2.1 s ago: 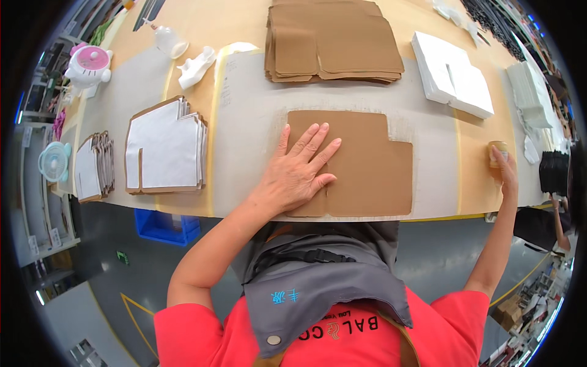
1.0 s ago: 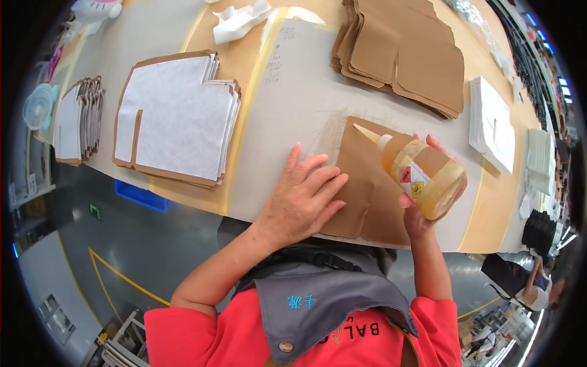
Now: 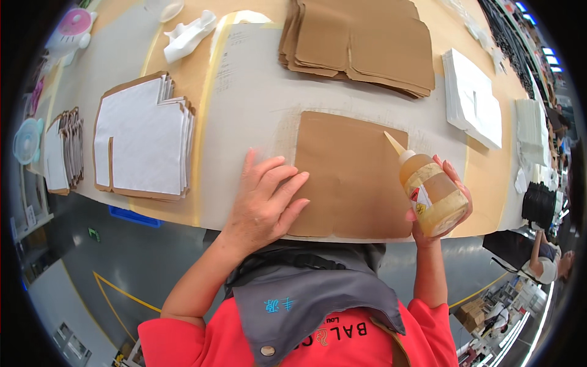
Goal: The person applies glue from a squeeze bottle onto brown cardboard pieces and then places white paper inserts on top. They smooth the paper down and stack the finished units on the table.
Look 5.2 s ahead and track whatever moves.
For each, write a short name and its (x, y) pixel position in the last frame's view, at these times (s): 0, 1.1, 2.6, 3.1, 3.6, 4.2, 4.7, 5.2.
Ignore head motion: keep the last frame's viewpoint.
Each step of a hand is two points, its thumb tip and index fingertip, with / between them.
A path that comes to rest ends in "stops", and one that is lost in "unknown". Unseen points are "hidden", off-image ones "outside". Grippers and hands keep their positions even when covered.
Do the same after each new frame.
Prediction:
amber glue squeeze bottle: (431, 191) (451, 216) (445, 266) (427, 256) (419, 242) (402, 223) (420, 223) (406, 263)
left hand: (299, 202)/(305, 178) (293, 198)/(300, 174) (290, 189)/(298, 169) (293, 191)/(300, 170) (293, 189)/(302, 170) (290, 189)/(303, 177) stops
right hand: (393, 219)/(457, 184) (437, 238)/(476, 204) (444, 284)/(463, 259) (436, 276)/(439, 244) (441, 263)/(427, 223) (371, 257)/(436, 201) (414, 252)/(447, 198) (390, 294)/(433, 238)

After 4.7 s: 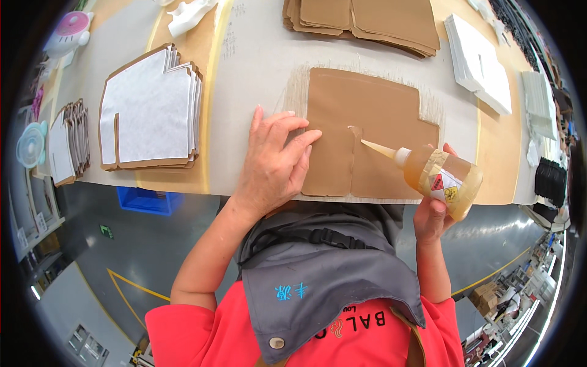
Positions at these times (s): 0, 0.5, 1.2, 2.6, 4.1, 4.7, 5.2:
amber glue squeeze bottle: (440, 178) (428, 225) (438, 160) (403, 181) (405, 160) (414, 223) (516, 165)
left hand: (301, 148)/(315, 135) (301, 146)/(315, 133) (286, 152)/(304, 141) (284, 148)/(303, 133) (280, 146)/(299, 131) (280, 144)/(299, 131) (270, 146)/(290, 131)
right hand: (438, 206)/(464, 155) (414, 259)/(453, 199) (451, 185)/(455, 137) (432, 200)/(421, 151) (420, 185)/(422, 124) (394, 271)/(439, 197) (530, 163)/(518, 153)

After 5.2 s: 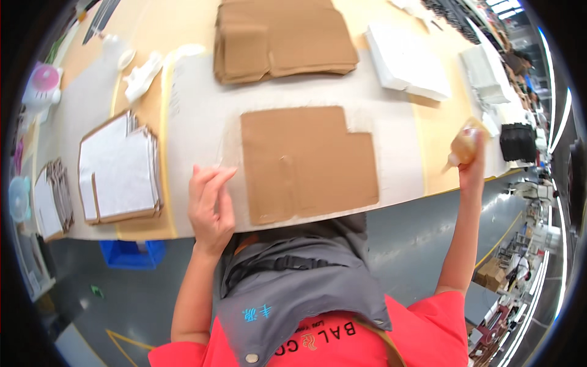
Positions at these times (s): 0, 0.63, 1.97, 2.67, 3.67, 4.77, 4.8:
amber glue squeeze bottle: (466, 143) hidden (445, 147) stops
white notched paper insert: (408, 60) (408, 60) (404, 53) (498, 86) (302, 140) (309, 191) (309, 189)
left hand: (220, 188)/(232, 172) (290, 132)/(317, 121) (361, 55)/(378, 52) (378, 56)/(402, 53) (255, 108)/(321, 106) (264, 198)/(273, 188) (263, 196)/(273, 188)
right hand: (480, 135)/(467, 131) (385, 53)/(395, 55) (416, 42)/(409, 44) (525, 95)/(518, 82) (406, 146)/(359, 133) (366, 201)/(363, 193) (366, 199)/(361, 192)

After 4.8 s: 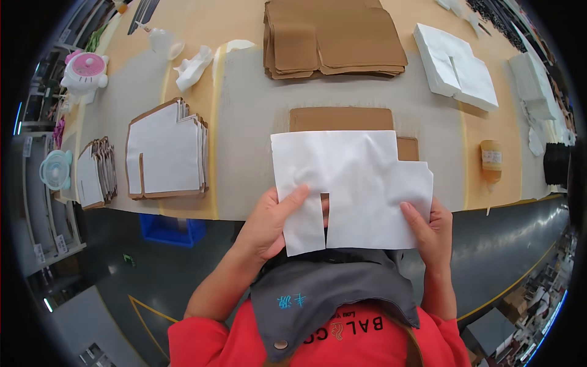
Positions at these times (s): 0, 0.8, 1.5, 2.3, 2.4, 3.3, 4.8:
white notched paper insert: (350, 189) (357, 167) (356, 168) (360, 166) (360, 166) (357, 166) (353, 170)
left hand: (304, 191)/(316, 185) (316, 153)/(322, 144) (317, 153)/(322, 144) (315, 162)/(301, 129) (315, 162)/(304, 133) (317, 162)/(304, 132) (311, 170)/(314, 134)
right hand: (404, 206)/(401, 197) (411, 171)/(411, 160) (408, 171)/(409, 160) (411, 170)/(412, 157) (411, 170)/(412, 157) (411, 169)/(413, 156) (408, 180)/(420, 158)

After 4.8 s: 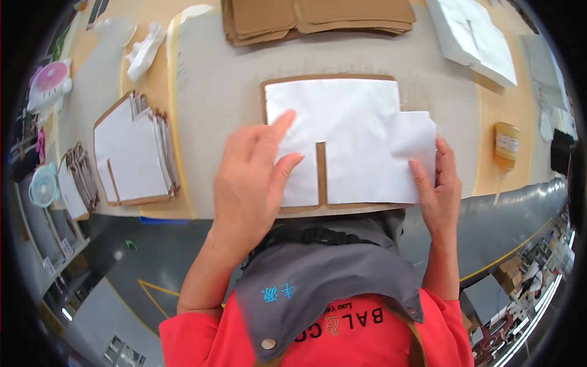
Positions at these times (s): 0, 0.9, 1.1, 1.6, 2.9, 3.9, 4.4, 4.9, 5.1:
white glossy backing paper: hidden hidden hidden hidden hidden (352, 131) (348, 132) (349, 144) (373, 195)
left hand: (292, 157)/(292, 113) (390, 176)/(411, 161) (384, 183)/(409, 174) (302, 163)/(338, 147) (304, 137)/(282, 87) (265, 137)/(244, 98) (265, 106)/(288, 90) (264, 107)/(294, 100) (262, 105)/(294, 98)
right hand: (413, 162)/(429, 135) (422, 176)/(440, 149) (435, 182)/(447, 161) (398, 211)/(404, 185) (395, 132)/(430, 91) (316, 87)/(314, 84) (327, 101)/(318, 95) (356, 131)/(352, 122) (391, 244)/(384, 239)

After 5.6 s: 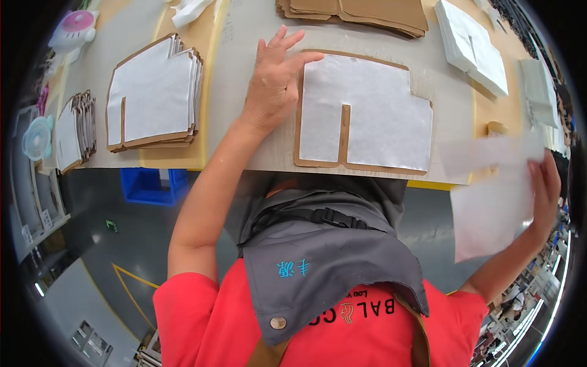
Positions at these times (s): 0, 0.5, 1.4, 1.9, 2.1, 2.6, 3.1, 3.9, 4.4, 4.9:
brown notched cardboard piece: (361, 113) (361, 113) (365, 115) (204, 105) (137, 102) (143, 96) stops
white notched paper insert: (361, 113) (361, 113) (365, 115) (201, 104) (134, 102) (142, 94) stops
white glossy backing paper: (493, 191) (462, 125) (470, 114) stops
brown notched cardboard piece: (353, 9) (353, 9) (353, 9) (353, 9) (353, 9) (353, 9) outside outside outside (360, 106)
left hand: (283, 70)/(320, 57) (345, 143)/(375, 130) (320, 125)/(309, 79) (143, 121)/(142, 97) (91, 113)/(93, 99) (138, 91)/(131, 77) (163, 79)/(160, 61) outside outside (305, 94)/(287, 48)
right hand: (533, 164)/(529, 152) (467, 89)/(469, 70) (409, 109)/(419, 101) (273, 53)/(279, 53) (160, 60)/(174, 59) (318, 11)/(321, 9) (328, 21)/(324, 20) outside (450, 3)/outside (425, 111)/(418, 102)

